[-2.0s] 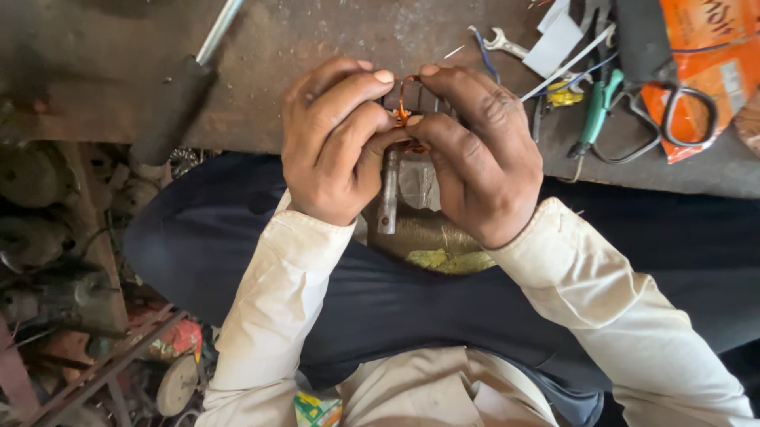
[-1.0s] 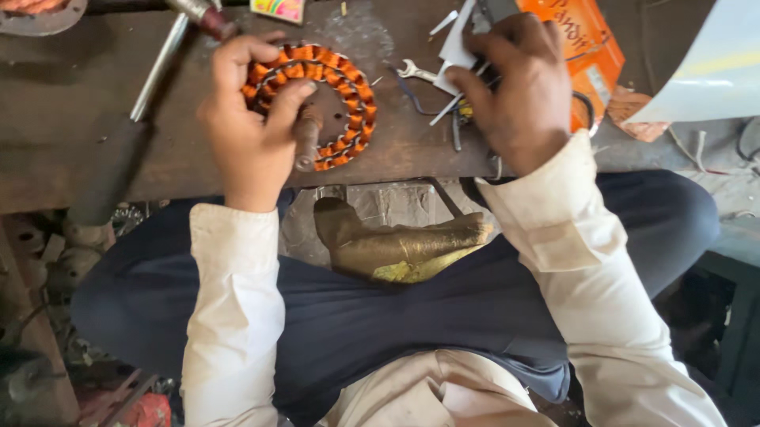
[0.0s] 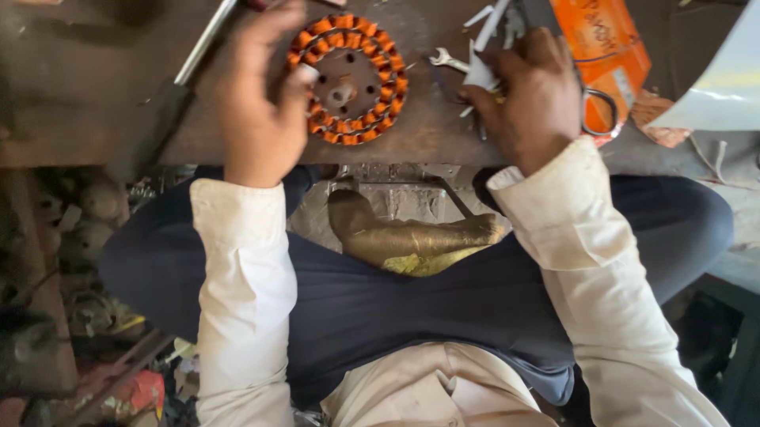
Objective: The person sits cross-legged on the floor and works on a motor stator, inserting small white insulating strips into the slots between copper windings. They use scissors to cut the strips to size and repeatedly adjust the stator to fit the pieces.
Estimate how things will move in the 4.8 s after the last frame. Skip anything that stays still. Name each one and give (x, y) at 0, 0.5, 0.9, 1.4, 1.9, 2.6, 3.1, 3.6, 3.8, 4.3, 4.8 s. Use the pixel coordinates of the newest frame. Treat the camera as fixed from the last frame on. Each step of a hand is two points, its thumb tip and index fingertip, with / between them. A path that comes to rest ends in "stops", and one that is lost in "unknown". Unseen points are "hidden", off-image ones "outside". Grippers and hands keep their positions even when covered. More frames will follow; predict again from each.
motor stator with copper windings: (344, 81) (381, 109) (395, 114) (349, 78) (338, 83) stops
large black scissors: (570, 77) (570, 77) (570, 77) (570, 77) (570, 77) (538, 81) (601, 72) (480, 180) (472, 173) (466, 175) (461, 182)
small white insulating paper piece: (480, 71) (464, 63) (454, 52) (468, 56) (488, 60) (236, 95) (272, 57) (423, 95) (434, 120) (425, 102) (436, 100)
left hand: (312, 64)/(299, 28) (445, 175)/(449, 150) (457, 184)/(457, 163) (356, 104)/(367, 94) (392, 125)/(361, 93) (227, 72)/(216, 91) (251, 55)/(231, 47) (418, 125)/(402, 80) (431, 142)/(403, 90) (426, 124)/(420, 109) (439, 128)/(428, 97)
right hand: (473, 89)/(486, 53) (476, 86)/(486, 60) (473, 77)/(473, 65) (685, 10)/(673, 27) (509, 81)/(520, 64) (550, 132)/(575, 93) (589, 130)/(629, 69) (493, 258)/(453, 209) (475, 268)/(447, 201) (467, 264)/(441, 204) (439, 267)/(437, 211)

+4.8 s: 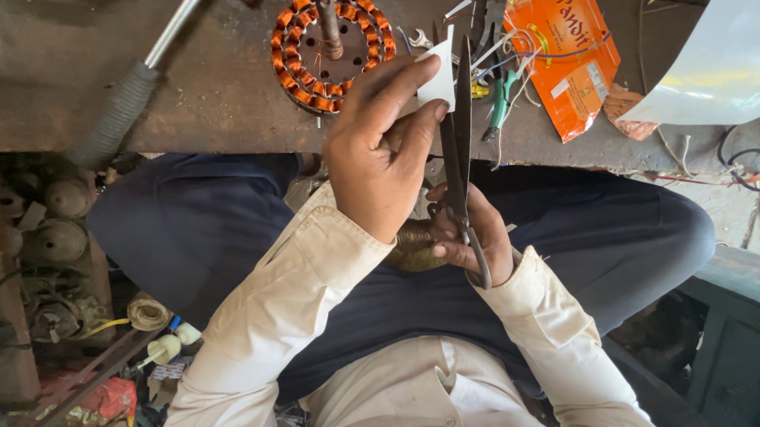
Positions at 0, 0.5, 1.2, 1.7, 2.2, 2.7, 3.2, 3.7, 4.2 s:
large black scissors: (458, 166) (457, 157) (457, 155) (450, 167) (451, 163) (516, 115) (512, 119) (503, 147) (495, 158)
small white insulating paper piece: (437, 74) (434, 74) (424, 91) (400, 102) (402, 107) (301, 70) (347, 121) (335, 109) (323, 112)
left hand: (439, 106)/(428, 70) (438, 106)/(426, 67) (426, 112)/(410, 63) (414, 97)/(408, 67) (420, 103)/(417, 81) (311, 88)/(302, 62) (341, 132)/(324, 134) (332, 118)/(311, 121) (328, 115)/(306, 121)
right hand: (433, 255)/(431, 196) (434, 242)/(432, 195) (430, 236)/(432, 188) (430, 253)/(426, 196) (431, 248)/(428, 200) (469, 184)/(494, 143) (463, 173)/(487, 132) (457, 177)/(483, 140) (453, 182)/(475, 138)

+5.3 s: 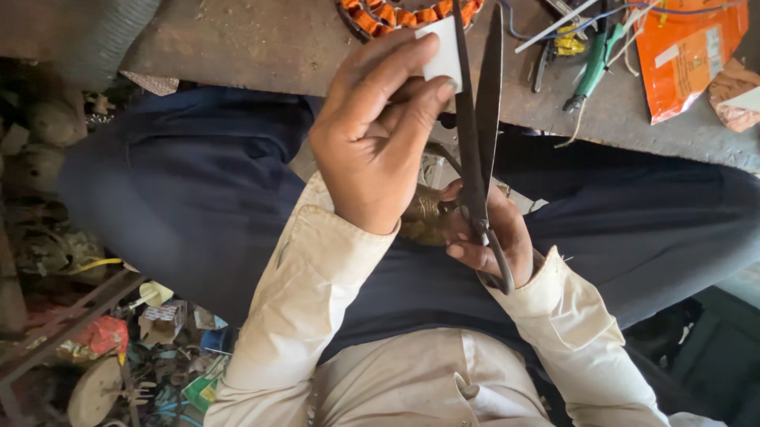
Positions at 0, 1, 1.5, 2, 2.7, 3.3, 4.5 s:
large black scissors: (477, 154) (484, 154) (484, 157) (485, 159) (453, 159) (440, 107) (521, 154)
small white insulating paper piece: (442, 52) (448, 60) (452, 63) (454, 67) (470, 57) hidden (579, 95)
left hand: (444, 88)/(428, 52) (449, 98)/(432, 56) (451, 102)/(435, 54) (451, 106)/(436, 65) (480, 83)/(479, 34) (647, 15)/outside (554, 106)/(562, 80)
right hand: (454, 252)/(447, 196) (458, 252)/(451, 195) (455, 253)/(450, 196) (451, 249)/(449, 200) (463, 215)/(483, 162) (428, 177)/(448, 128) (478, 228)/(490, 180)

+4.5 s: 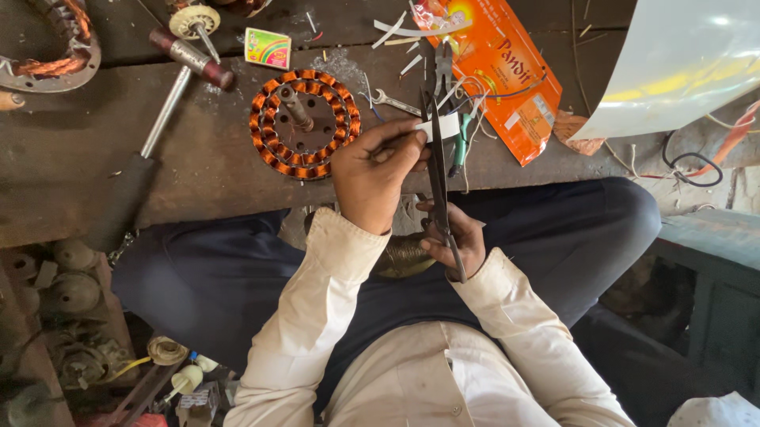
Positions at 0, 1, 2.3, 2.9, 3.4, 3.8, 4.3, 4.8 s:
motor stator with copper windings: (305, 125) (305, 125) (305, 125) (305, 125) (305, 125) (305, 125) (305, 125) (327, 118)
large black scissors: (438, 178) (523, 101) (526, 82) stops
small white insulating paper piece: (432, 128) (418, 139) (434, 174) (447, 191) (441, 188) (430, 193) (434, 186) (454, 169)
left hand: (418, 141)/(417, 122) (411, 147)/(407, 128) (429, 190)/(427, 181) (438, 201)/(428, 178) (433, 199)/(432, 186) (424, 190)/(426, 183) (425, 184)/(424, 180) (329, 106)/(280, 84)
right hand: (423, 247)/(421, 205) (505, 155)/(541, 127) (444, 190)/(451, 176) (458, 187)/(469, 183) (441, 182)/(443, 183) (438, 195)/(443, 182) (442, 192)/(446, 179) (462, 171)/(474, 167)

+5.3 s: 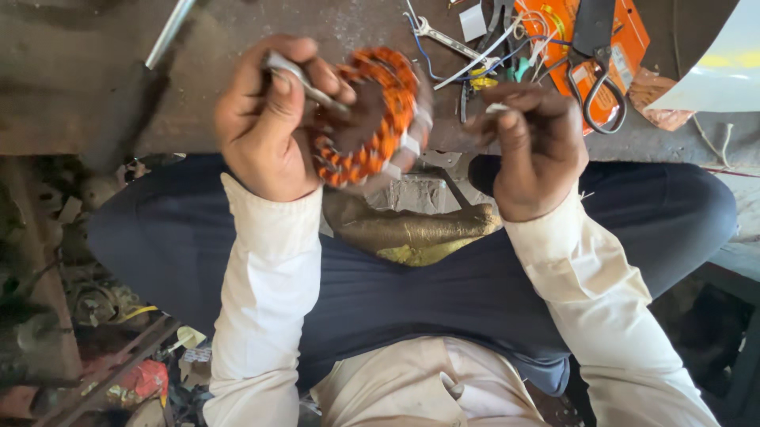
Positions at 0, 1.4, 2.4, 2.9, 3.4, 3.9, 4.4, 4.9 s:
motor stator with copper windings: (368, 119) (404, 116) (360, 92) (381, 84) (416, 91) (420, 111) (422, 116) (428, 119)
small white insulating paper piece: (496, 108) (470, 12) (451, 50) (439, 76) (429, 101) hidden hidden hidden
left hand: (288, 83)/(309, 66) (400, 124)/(381, 55) (366, 94)/(322, 46) (398, 95)/(333, 37) (420, 110)/(387, 46) (417, 131)/(410, 58) (424, 132)/(420, 63) (424, 142)/(427, 69)
right hand: (506, 111)/(512, 107) (484, 23)/(485, 29) (461, 59)/(473, 56) (440, 82)/(433, 62) (445, 97)/(437, 75) (463, 121)/(453, 114) (460, 131)/(454, 121) (469, 130)/(460, 134)

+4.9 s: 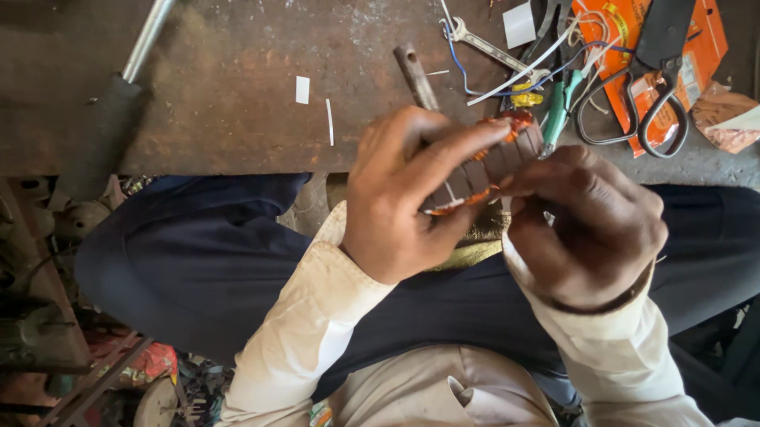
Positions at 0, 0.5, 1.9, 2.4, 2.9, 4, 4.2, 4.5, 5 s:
motor stator with copper windings: (481, 166) (486, 169) (500, 169) (519, 174) (517, 144) (502, 157) (515, 169) stops
small white insulating paper piece: hidden hidden (562, 112) (594, 94) hidden (551, 225) (511, 209) (514, 208) (511, 214)
left hand: (475, 196)/(498, 132) (478, 200)/(504, 135) (518, 233)/(474, 161) (508, 175)/(479, 168) (494, 174)/(476, 168) (495, 183)/(467, 183) (490, 196)/(475, 200) (500, 210)/(485, 204) (496, 210)/(479, 206)
right hand: (534, 191)/(526, 203) (526, 195)/(526, 190) (580, 116)/(583, 115) (613, 99)/(616, 101) (568, 199)/(564, 197) (554, 215)/(574, 218) (525, 213)/(527, 228) (509, 213)/(515, 223) (525, 211)/(531, 232)

